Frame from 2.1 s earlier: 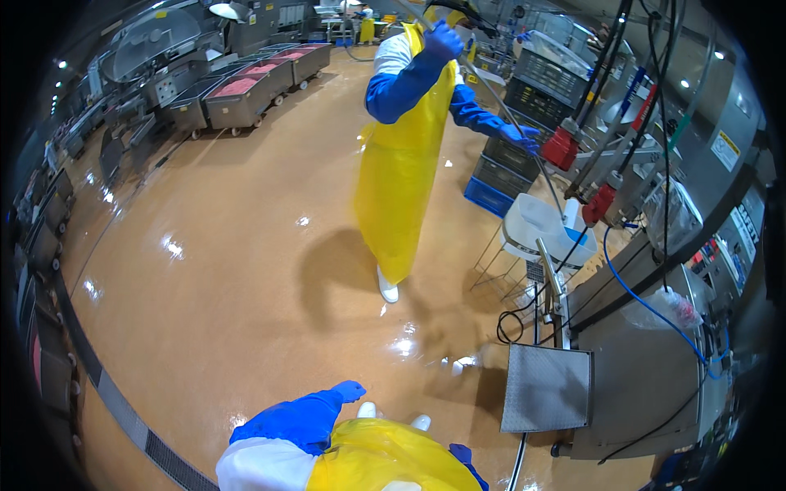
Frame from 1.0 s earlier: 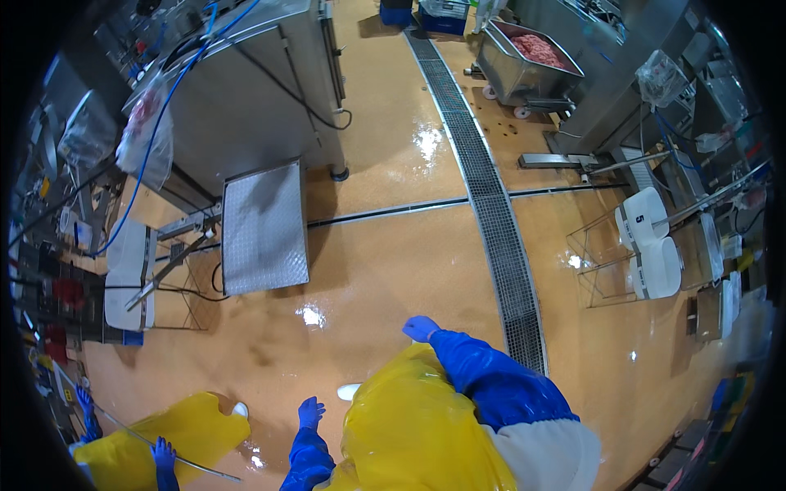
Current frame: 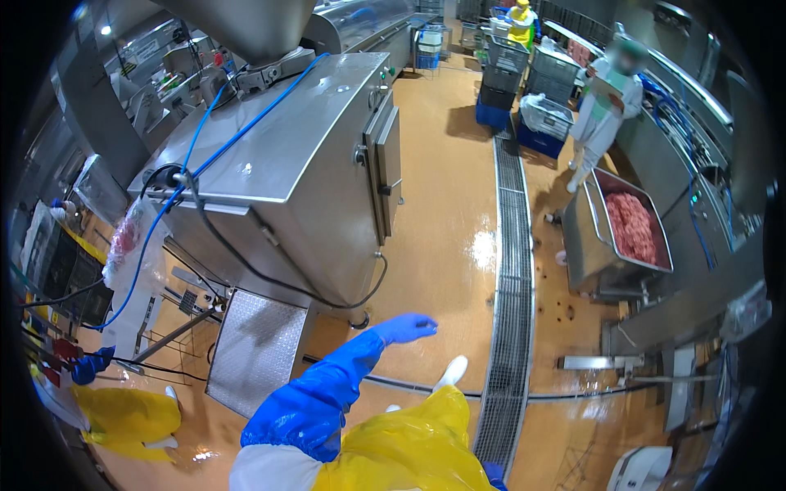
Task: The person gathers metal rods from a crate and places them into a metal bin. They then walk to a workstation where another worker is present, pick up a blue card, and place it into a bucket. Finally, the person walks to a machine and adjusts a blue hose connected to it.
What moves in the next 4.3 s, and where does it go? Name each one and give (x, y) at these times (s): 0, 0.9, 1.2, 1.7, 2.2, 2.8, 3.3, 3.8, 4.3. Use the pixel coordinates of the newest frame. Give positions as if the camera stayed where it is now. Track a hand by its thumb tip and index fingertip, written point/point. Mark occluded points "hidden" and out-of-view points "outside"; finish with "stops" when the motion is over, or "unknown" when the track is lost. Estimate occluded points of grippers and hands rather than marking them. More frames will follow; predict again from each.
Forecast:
left hand: (434, 332)/(434, 323) (364, 104)/(343, 104) (359, 100)/(339, 101) (307, 93)/(298, 101) (307, 86)/(301, 89) (308, 84)/(303, 88) (309, 87)/(303, 91) (304, 91)/(301, 95) (301, 96)/(294, 97)
right hand: (478, 467)/(483, 467) (438, 179)/(435, 177) (368, 68)/(363, 55) (316, 89)/(317, 85) (306, 83)/(299, 86) (308, 85)/(304, 86) (308, 90)/(303, 91) (306, 95)/(300, 96) (302, 100)/(296, 101)

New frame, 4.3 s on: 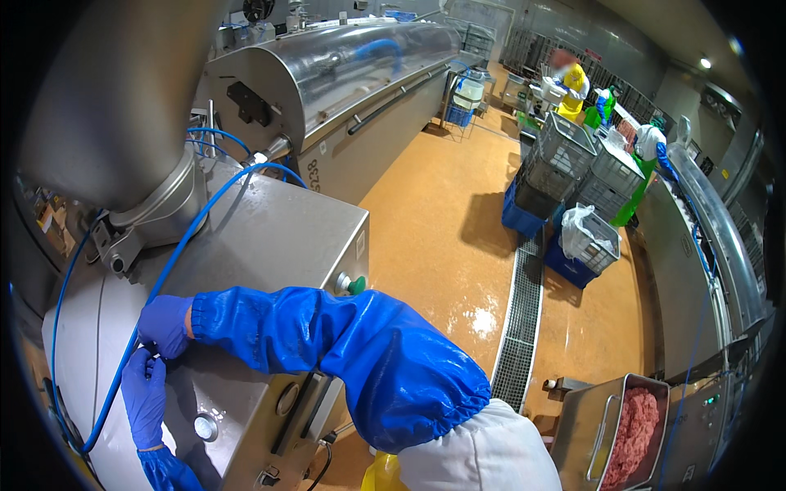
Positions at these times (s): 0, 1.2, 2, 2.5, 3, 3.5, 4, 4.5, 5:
left hand: (156, 363)/(150, 351) (171, 363)/(159, 358) (142, 334)/(134, 328) (159, 338)/(148, 330) (197, 342)/(177, 330) (195, 342)/(187, 338) (164, 336)/(163, 336) (153, 331)/(156, 332) (154, 332)/(157, 332)
right hand: (167, 350)/(161, 344) (163, 360)/(160, 346) (142, 341)/(107, 320) (149, 336)/(114, 317) (150, 316)/(130, 291) (159, 315)/(145, 303) (184, 328)/(167, 314) (172, 345)/(157, 340) (172, 348)/(156, 340)

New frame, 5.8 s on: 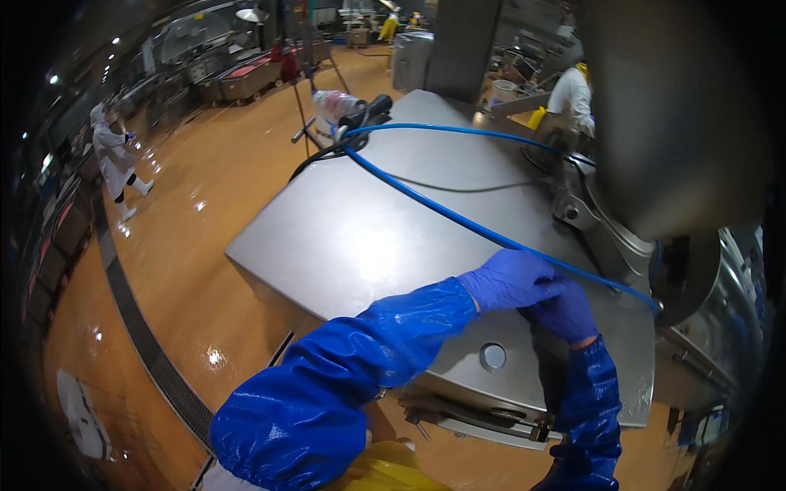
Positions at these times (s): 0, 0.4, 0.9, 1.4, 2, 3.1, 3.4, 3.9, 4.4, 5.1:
left hand: (558, 289)/(545, 282) (554, 291)/(541, 280) (536, 274)/(516, 274) (538, 276)/(516, 273) (536, 276)/(514, 274) (535, 274)/(514, 272) (535, 276)/(513, 272) (534, 277)/(513, 273) (534, 280)/(516, 277) (538, 286)/(519, 281)
right hand: (520, 301)/(527, 285) (523, 302)/(526, 286) (508, 288)/(518, 280) (505, 288)/(516, 281) (506, 286)/(517, 279) (507, 285)/(516, 278) (508, 286)/(517, 280) (508, 287)/(519, 282) (512, 287)/(522, 286) (514, 290)/(523, 287)

